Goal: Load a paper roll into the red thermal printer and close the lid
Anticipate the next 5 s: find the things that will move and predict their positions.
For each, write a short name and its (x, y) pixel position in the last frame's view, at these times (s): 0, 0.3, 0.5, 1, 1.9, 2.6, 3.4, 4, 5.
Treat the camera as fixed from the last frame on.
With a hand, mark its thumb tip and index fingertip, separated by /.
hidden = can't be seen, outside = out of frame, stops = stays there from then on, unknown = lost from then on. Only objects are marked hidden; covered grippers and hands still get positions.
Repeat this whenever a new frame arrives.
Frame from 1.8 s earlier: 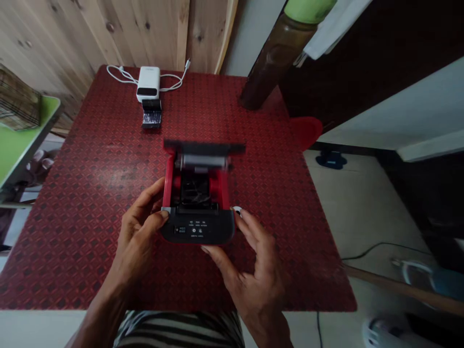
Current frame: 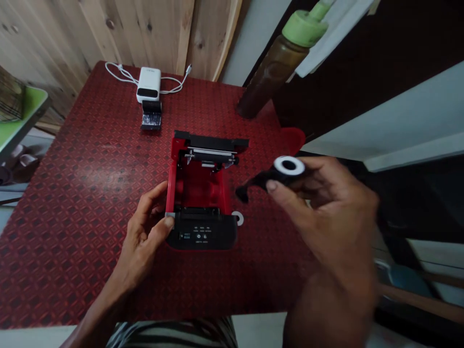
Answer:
black paper roll with white ends: (286, 171) (248, 176) (240, 181) stops
black paper roll with white ends: (237, 218) (237, 218) (237, 218) (237, 218) (214, 197) (190, 186) (186, 195) hidden hidden
left hand: (174, 210)/(169, 183) (172, 210)/(169, 182) (171, 210)/(168, 183) (173, 211)/(170, 182) (174, 211)/(171, 185) (173, 211)/(170, 184) (169, 210)/(168, 185) (178, 163)/(179, 166) (182, 195)/(174, 175)
right hand: (263, 180)/(276, 171) (237, 178)/(246, 176) (229, 185)/(233, 181) (245, 225)/(246, 213) (220, 208)/(212, 194) (205, 191)/(190, 185) (201, 199)/(193, 212) (217, 225)/(203, 227) (209, 223)/(206, 224)

